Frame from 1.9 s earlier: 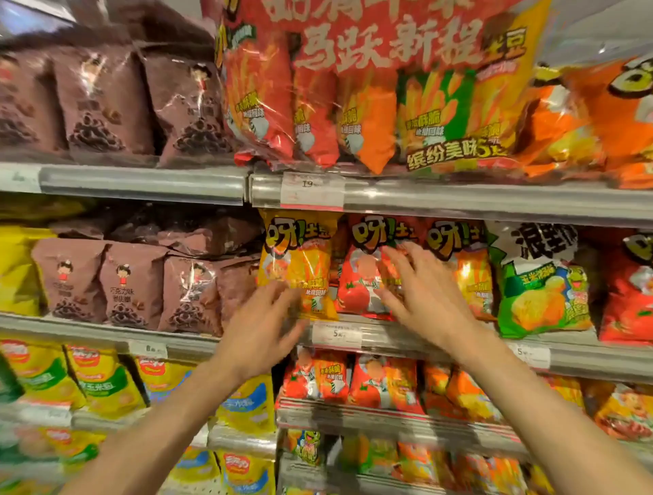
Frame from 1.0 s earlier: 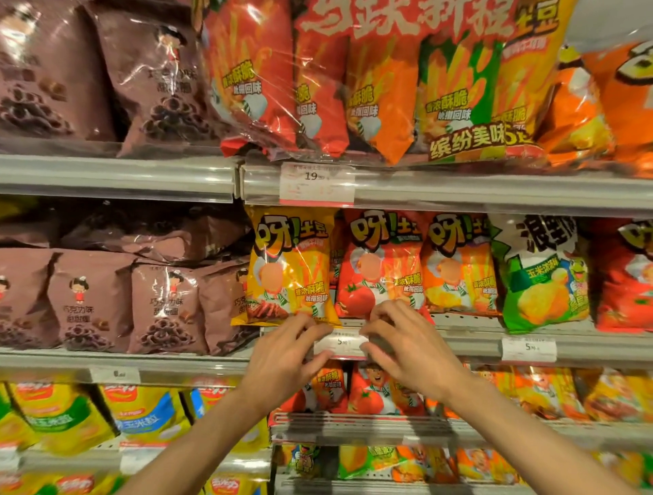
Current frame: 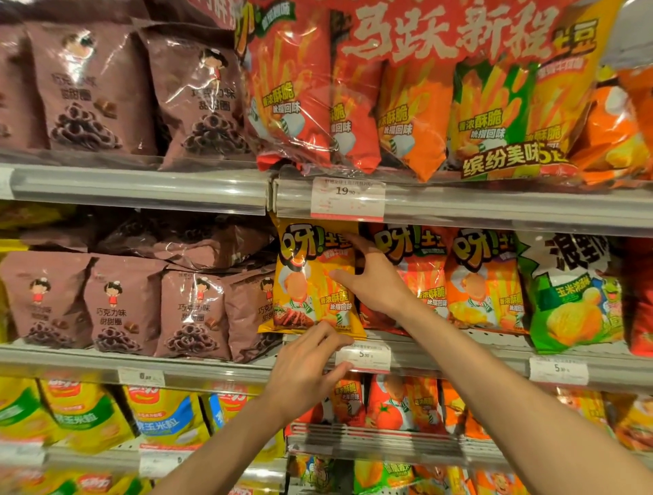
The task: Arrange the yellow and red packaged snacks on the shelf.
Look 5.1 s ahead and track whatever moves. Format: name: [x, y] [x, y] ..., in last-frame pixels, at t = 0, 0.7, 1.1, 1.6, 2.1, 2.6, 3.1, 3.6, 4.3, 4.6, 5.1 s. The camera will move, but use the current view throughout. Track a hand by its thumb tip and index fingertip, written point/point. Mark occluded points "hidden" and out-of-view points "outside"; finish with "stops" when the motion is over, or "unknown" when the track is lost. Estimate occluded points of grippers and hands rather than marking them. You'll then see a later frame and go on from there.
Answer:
left hand: [352, 365]/[350, 343] [366, 364]/[363, 344] [365, 362]/[364, 342] [366, 362]/[364, 342] [366, 361]/[365, 341] [367, 368]/[363, 344] [367, 443]/[354, 398] [506, 464]/[476, 418] [539, 382]/[535, 357] [542, 380]/[531, 355] [545, 381]/[534, 355]
right hand: [332, 268]/[346, 231] [426, 277]/[433, 257] [434, 255]/[443, 249] [425, 268]/[438, 235] [420, 268]/[438, 242] [422, 302]/[448, 268] [469, 478]/[490, 435] outside [619, 392]/[606, 370] [590, 386]/[586, 362] [590, 319]/[589, 282]

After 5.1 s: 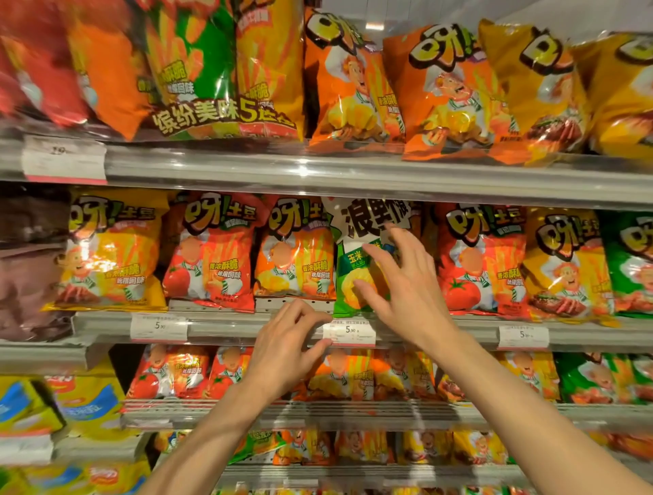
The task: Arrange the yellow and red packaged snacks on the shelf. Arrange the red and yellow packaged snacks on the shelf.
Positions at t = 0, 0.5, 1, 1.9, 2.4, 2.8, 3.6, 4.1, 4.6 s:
green and white corn chip bag: [369, 253] [385, 254] stops
left hand: [331, 341]/[327, 319] [329, 341]/[327, 319] [331, 339]/[328, 319] [332, 343]/[329, 321] [348, 345]/[344, 321] [349, 343]/[345, 320] [344, 363]/[340, 340] [355, 435]/[336, 400] [490, 414]/[463, 380]
right hand: [360, 281]/[369, 247] [348, 264]/[360, 236] [310, 240]/[326, 225] [339, 256]/[343, 217] [393, 250]/[422, 216] [382, 258]/[417, 209] [393, 335]/[419, 288] [484, 476]/[495, 440] [612, 433]/[602, 398]

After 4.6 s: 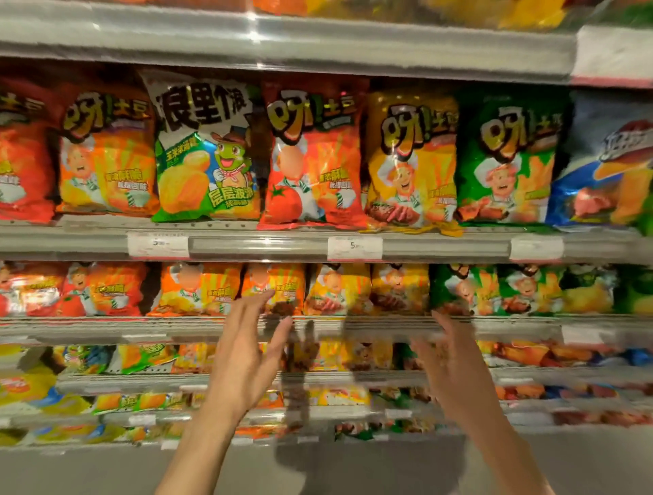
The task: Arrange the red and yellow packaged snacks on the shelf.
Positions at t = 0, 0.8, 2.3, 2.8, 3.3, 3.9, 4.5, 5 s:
left hand: [288, 322]/[275, 291] [336, 256]/[335, 236] [337, 257]/[335, 234] [337, 257]/[336, 236] [346, 259]/[343, 236] [348, 259]/[344, 236] [344, 259]/[342, 236] [348, 294]/[343, 257]
right hand: [416, 338]/[429, 308] [376, 255]/[379, 240] [311, 156]/[346, 95] [326, 155]/[358, 99] [430, 179]/[456, 137] [409, 165]/[456, 112] [411, 200]/[458, 155] [406, 311]/[436, 274]

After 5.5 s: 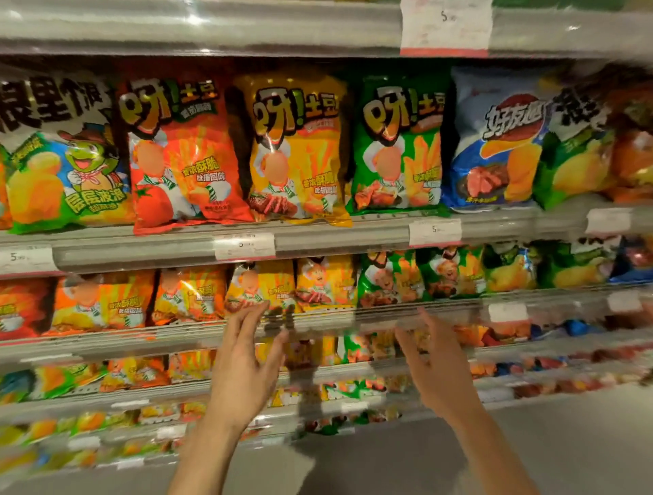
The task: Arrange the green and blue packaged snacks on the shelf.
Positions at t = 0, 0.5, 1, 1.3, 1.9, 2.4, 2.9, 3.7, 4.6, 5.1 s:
left hand: [285, 334]/[269, 303] [421, 291]/[400, 264] [420, 243]/[412, 224] [426, 240]/[415, 221] [422, 243]/[414, 220] [422, 243]/[415, 221] [422, 243]/[415, 223] [438, 238]/[424, 221] [443, 257]/[431, 236] [459, 293]/[436, 263]
right hand: [400, 332]/[416, 305] [514, 300]/[515, 274] [459, 239]/[455, 218] [455, 235]/[455, 218] [424, 148]/[440, 95] [414, 148]/[434, 91] [448, 155]/[451, 113] [496, 176]/[530, 117] [510, 236]/[527, 201] [539, 315]/[546, 286]

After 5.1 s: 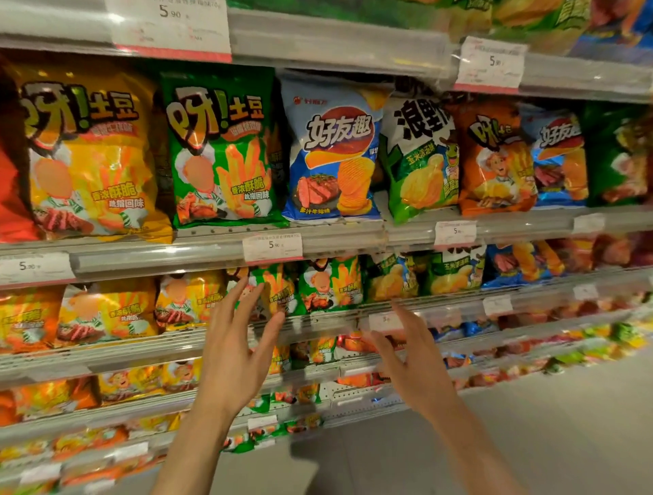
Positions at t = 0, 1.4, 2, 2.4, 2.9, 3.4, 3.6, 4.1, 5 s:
left hand: [279, 316]/[266, 282] [442, 244]/[437, 223] [441, 245]/[439, 224] [442, 245]/[440, 223] [440, 245]/[441, 223] [443, 244]/[443, 223] stops
right hand: [374, 332]/[392, 300] [475, 244]/[472, 224] [495, 202]/[493, 180] [441, 164]/[444, 115] [426, 169]/[440, 114] [465, 163]/[469, 126] [516, 157]/[523, 135] [510, 171]/[527, 121] [511, 177]/[541, 140]

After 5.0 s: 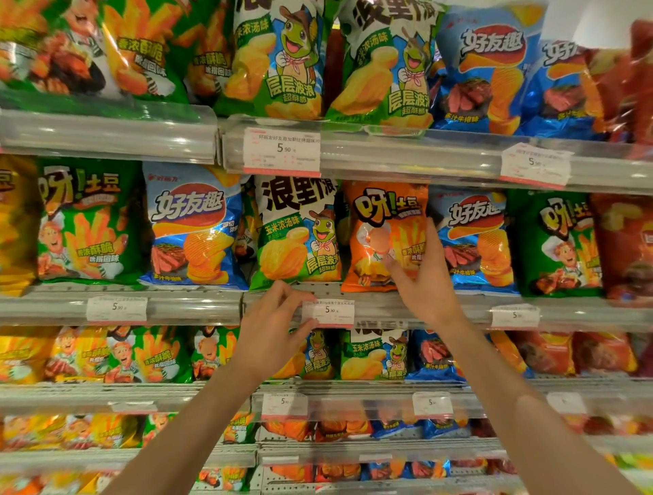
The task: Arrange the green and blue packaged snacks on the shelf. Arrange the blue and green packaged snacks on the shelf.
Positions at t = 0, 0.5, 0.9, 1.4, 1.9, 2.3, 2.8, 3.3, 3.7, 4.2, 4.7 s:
blue ridged chip bag: [473, 241] [473, 241] [473, 241] [473, 241] [473, 241] [473, 241] [473, 241] [475, 239] [473, 241] [488, 241] [488, 241]
left hand: [314, 324]/[310, 299] [311, 364]/[309, 327] [312, 405]/[305, 368] [463, 402]/[446, 367] [517, 339]/[505, 314] [504, 324]/[494, 304] [506, 322]/[493, 302] [507, 323]/[497, 302] [507, 324]/[496, 302] [507, 327]/[504, 304] [520, 324]/[502, 303]
right hand: [386, 256]/[427, 219] [377, 376]/[402, 335] [419, 430]/[444, 391] [573, 408]/[574, 371] [586, 343]/[584, 323] [538, 326]/[533, 307] [546, 277]/[543, 251] [490, 274]/[495, 214] [488, 276]/[492, 219] [575, 267]/[572, 247] [576, 262]/[588, 225]

